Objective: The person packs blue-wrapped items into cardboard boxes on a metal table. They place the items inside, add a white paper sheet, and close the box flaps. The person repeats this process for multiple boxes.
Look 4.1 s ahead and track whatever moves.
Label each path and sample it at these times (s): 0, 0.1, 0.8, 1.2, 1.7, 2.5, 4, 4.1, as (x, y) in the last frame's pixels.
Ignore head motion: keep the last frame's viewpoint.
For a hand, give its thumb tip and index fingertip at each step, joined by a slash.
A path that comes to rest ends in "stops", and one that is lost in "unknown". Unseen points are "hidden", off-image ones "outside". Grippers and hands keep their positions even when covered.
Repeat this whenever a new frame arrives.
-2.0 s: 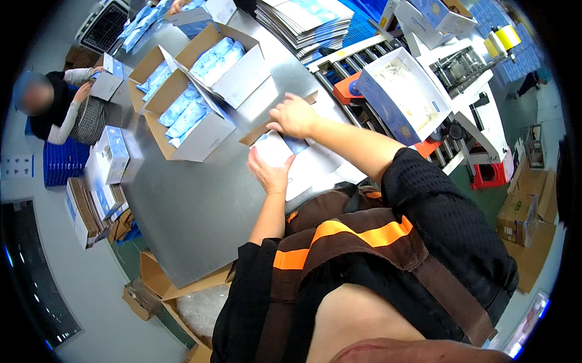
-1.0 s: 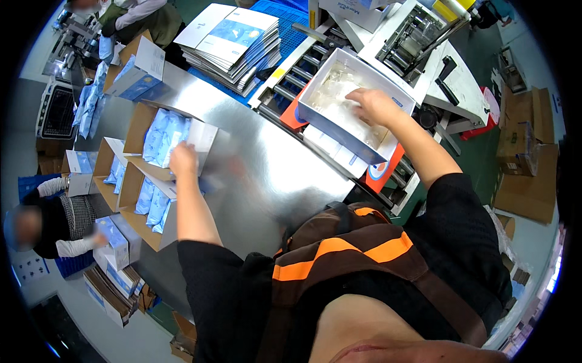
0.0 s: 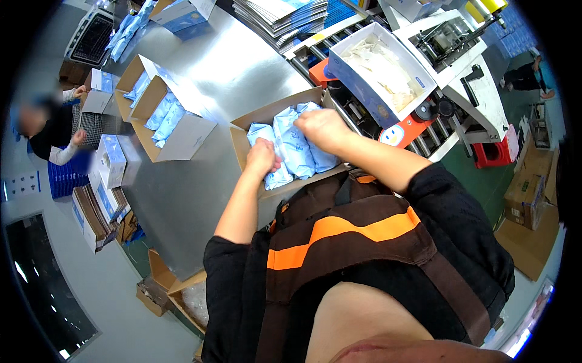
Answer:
white and blue cardboard box: (287, 143) (283, 146) (289, 140) (293, 144) (331, 119) hidden hidden hidden
white and blue cardboard box: (175, 124) (175, 124) (175, 124) (175, 124) (175, 124) (241, 132) (278, 141) (277, 138)
left hand: (272, 141)/(271, 147) (271, 147)/(260, 147) (303, 168)/(285, 149) (272, 148)/(249, 142) (313, 125)/(294, 125) (278, 153)/(275, 140) (298, 180)/(267, 154) (297, 176)/(267, 155)
right hand: (307, 127)/(306, 128) (313, 145)/(312, 140) (307, 141)/(309, 131) (294, 157)/(288, 135) (342, 126)/(334, 109) (402, 63)/(398, 62) (294, 145)/(302, 138) (294, 145)/(302, 137)

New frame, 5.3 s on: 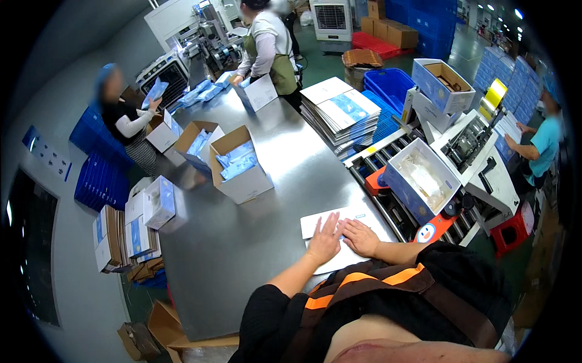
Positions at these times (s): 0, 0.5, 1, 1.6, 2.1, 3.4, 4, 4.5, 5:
white and blue cardboard box: (340, 238) (342, 238) (367, 230) (395, 213) hidden hidden hidden hidden hidden
white and blue cardboard box: (240, 165) (240, 165) (240, 165) (240, 165) (259, 169) (342, 234) (344, 232) (347, 230) (342, 234)
small clear plastic piece: hidden hidden hidden hidden (429, 192) hidden (361, 226) (359, 212) hidden
left hand: (341, 238)/(341, 220) (337, 262)/(331, 233) (368, 261)/(354, 228) (347, 188)/(344, 166) (270, 184)/(262, 189) (322, 225)/(327, 226) (332, 251)/(296, 230) (355, 247)/(337, 232) (347, 241)/(345, 239)
right hand: (346, 240)/(341, 225) (344, 243)/(338, 229) (369, 235)/(369, 219) (416, 181)/(418, 173) (427, 185)/(430, 183) (365, 214)/(364, 213) (359, 218)/(358, 216) (353, 208)/(349, 208) (337, 200)/(333, 197)

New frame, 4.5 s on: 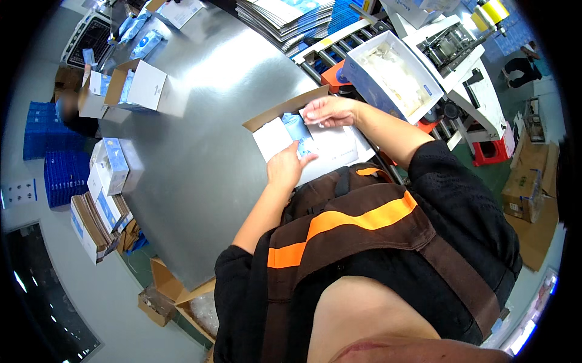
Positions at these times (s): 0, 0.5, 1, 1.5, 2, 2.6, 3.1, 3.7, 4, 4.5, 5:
white and blue cardboard box: (305, 141) (300, 144) (316, 134) (351, 120) hidden hidden hidden hidden hidden hidden hidden
white and blue cardboard box: (176, 10) (176, 10) (176, 10) (176, 10) (176, 10) (255, 93) (299, 126) (329, 134) (327, 138) (309, 135) (315, 136)
white and blue cardboard box: (135, 86) (135, 86) (135, 86) (135, 86) (135, 86) (149, 103) (206, 192) (218, 196) stops
small clear plastic piece: (316, 118) hidden hidden hidden (268, 131) hidden hidden hidden hidden hidden hidden
small clear plastic piece: hidden hidden hidden hidden hidden hidden hidden hidden (401, 83) (301, 140) hidden
left hand: (317, 160)/(294, 144) (308, 152)/(305, 150) (313, 179)/(291, 138) (354, 151)/(345, 122) (149, 126)/(140, 118) (153, 130)/(152, 131) (173, 230)/(172, 221) (342, 135)/(343, 125) (343, 115)/(341, 109) (303, 153)/(300, 146) (331, 184)/(286, 155)
right hand: (308, 114)/(303, 114) (288, 106)/(283, 102) (303, 120)/(299, 118) (342, 96)/(340, 90) (281, 130)/(278, 129) (277, 144)/(280, 138) (360, 134)/(362, 135) (393, 58)/(392, 58) (397, 70)/(396, 71) (306, 137)/(309, 130) (331, 124)/(338, 123)

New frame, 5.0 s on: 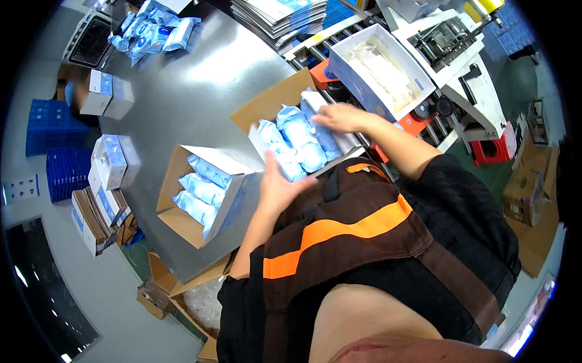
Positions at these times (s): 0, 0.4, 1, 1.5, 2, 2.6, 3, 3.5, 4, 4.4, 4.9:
white and blue cardboard box: (296, 134) (297, 136) (304, 140) (347, 116) hidden hidden hidden hidden hidden hidden hidden
white and blue cardboard box: (204, 192) (204, 192) (204, 192) (204, 192) (221, 186) (275, 152) (271, 153) (270, 153) (275, 149) (289, 150) (329, 118)
small clear plastic piece: hidden hidden hidden hidden (380, 73) (295, 139) hidden hidden hidden hidden hidden
left hand: (312, 182)/(269, 154) (304, 146)/(291, 134) (308, 171)/(289, 135) (329, 131)/(315, 100) (245, 162)/(248, 169) (288, 138)/(295, 132) (263, 153)/(258, 156) (268, 186)/(226, 168) (276, 153)/(268, 146) (282, 182)/(265, 150) (349, 151)/(325, 112)
right hand: (313, 121)/(323, 120) (274, 105)/(281, 102) (308, 144)/(298, 132) (349, 94)/(341, 87) (388, 71)/(392, 66) (305, 137)/(303, 133) (284, 135)/(286, 133) (305, 145)/(304, 131) (254, 113)/(249, 105) unknown

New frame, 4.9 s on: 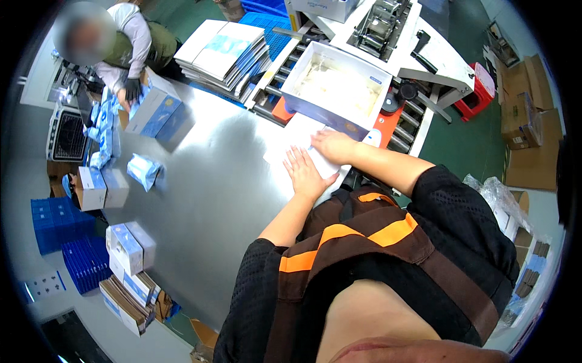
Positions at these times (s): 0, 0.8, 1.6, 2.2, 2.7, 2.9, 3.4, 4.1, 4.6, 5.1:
white and blue cardboard box: (151, 105) (151, 105) (151, 105) (151, 105) (151, 105) (151, 105) (210, 157) (241, 204) (249, 200) (248, 192)
small clear plastic piece: hidden (339, 89) (283, 201) (278, 215) (280, 238) (280, 228) (251, 267) (244, 202) hidden hidden
left hand: (335, 174)/(299, 148) (298, 164)/(296, 156) (282, 204)/(276, 195) (283, 222)/(270, 215) (276, 239)/(270, 231) (272, 234)/(266, 226) (240, 268)/(242, 264) (232, 199)/(229, 198) (222, 197)/(203, 190) (224, 221)/(214, 215)
right hand: (318, 156)/(313, 151) (339, 77)/(329, 85) (287, 196)/(285, 192) (282, 207)/(282, 204) (284, 234)/(282, 230) (277, 223)/(276, 218) (228, 191)/(223, 183) (251, 199)/(247, 193) (263, 191)/(262, 183) (261, 194)/(263, 185)

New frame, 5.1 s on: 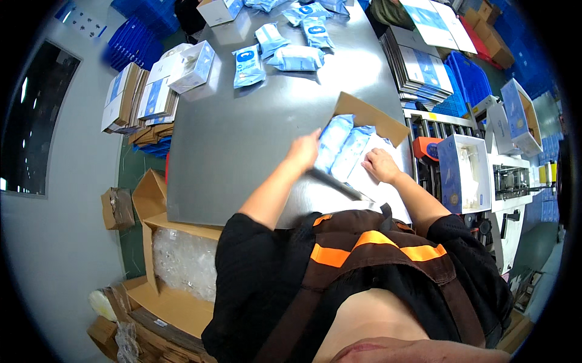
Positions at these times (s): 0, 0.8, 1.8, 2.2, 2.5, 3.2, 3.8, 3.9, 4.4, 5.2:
white and blue cardboard box: (359, 152) (351, 153) (408, 183) (427, 186) hidden hidden hidden hidden hidden hidden
small clear plastic piece: hidden hidden hidden hidden hidden (468, 192) (424, 184) (388, 194) (358, 180) hidden
left hand: (324, 144)/(320, 132) (348, 160)/(353, 152) (405, 221)/(411, 181) (395, 205)/(400, 191) (328, 202)/(322, 197) (318, 207)/(313, 202) (361, 186)/(363, 180) (380, 186)/(382, 179) (362, 178)/(358, 175) (330, 160)/(334, 163)
right hand: (363, 164)/(368, 162) (354, 117)/(355, 110) (418, 191)/(426, 175) (463, 179)/(468, 170) (456, 186)/(460, 180) (467, 186)/(471, 183) (426, 194)/(424, 187) (396, 201)/(395, 195) (362, 192)/(364, 184) (407, 86)/(414, 84)

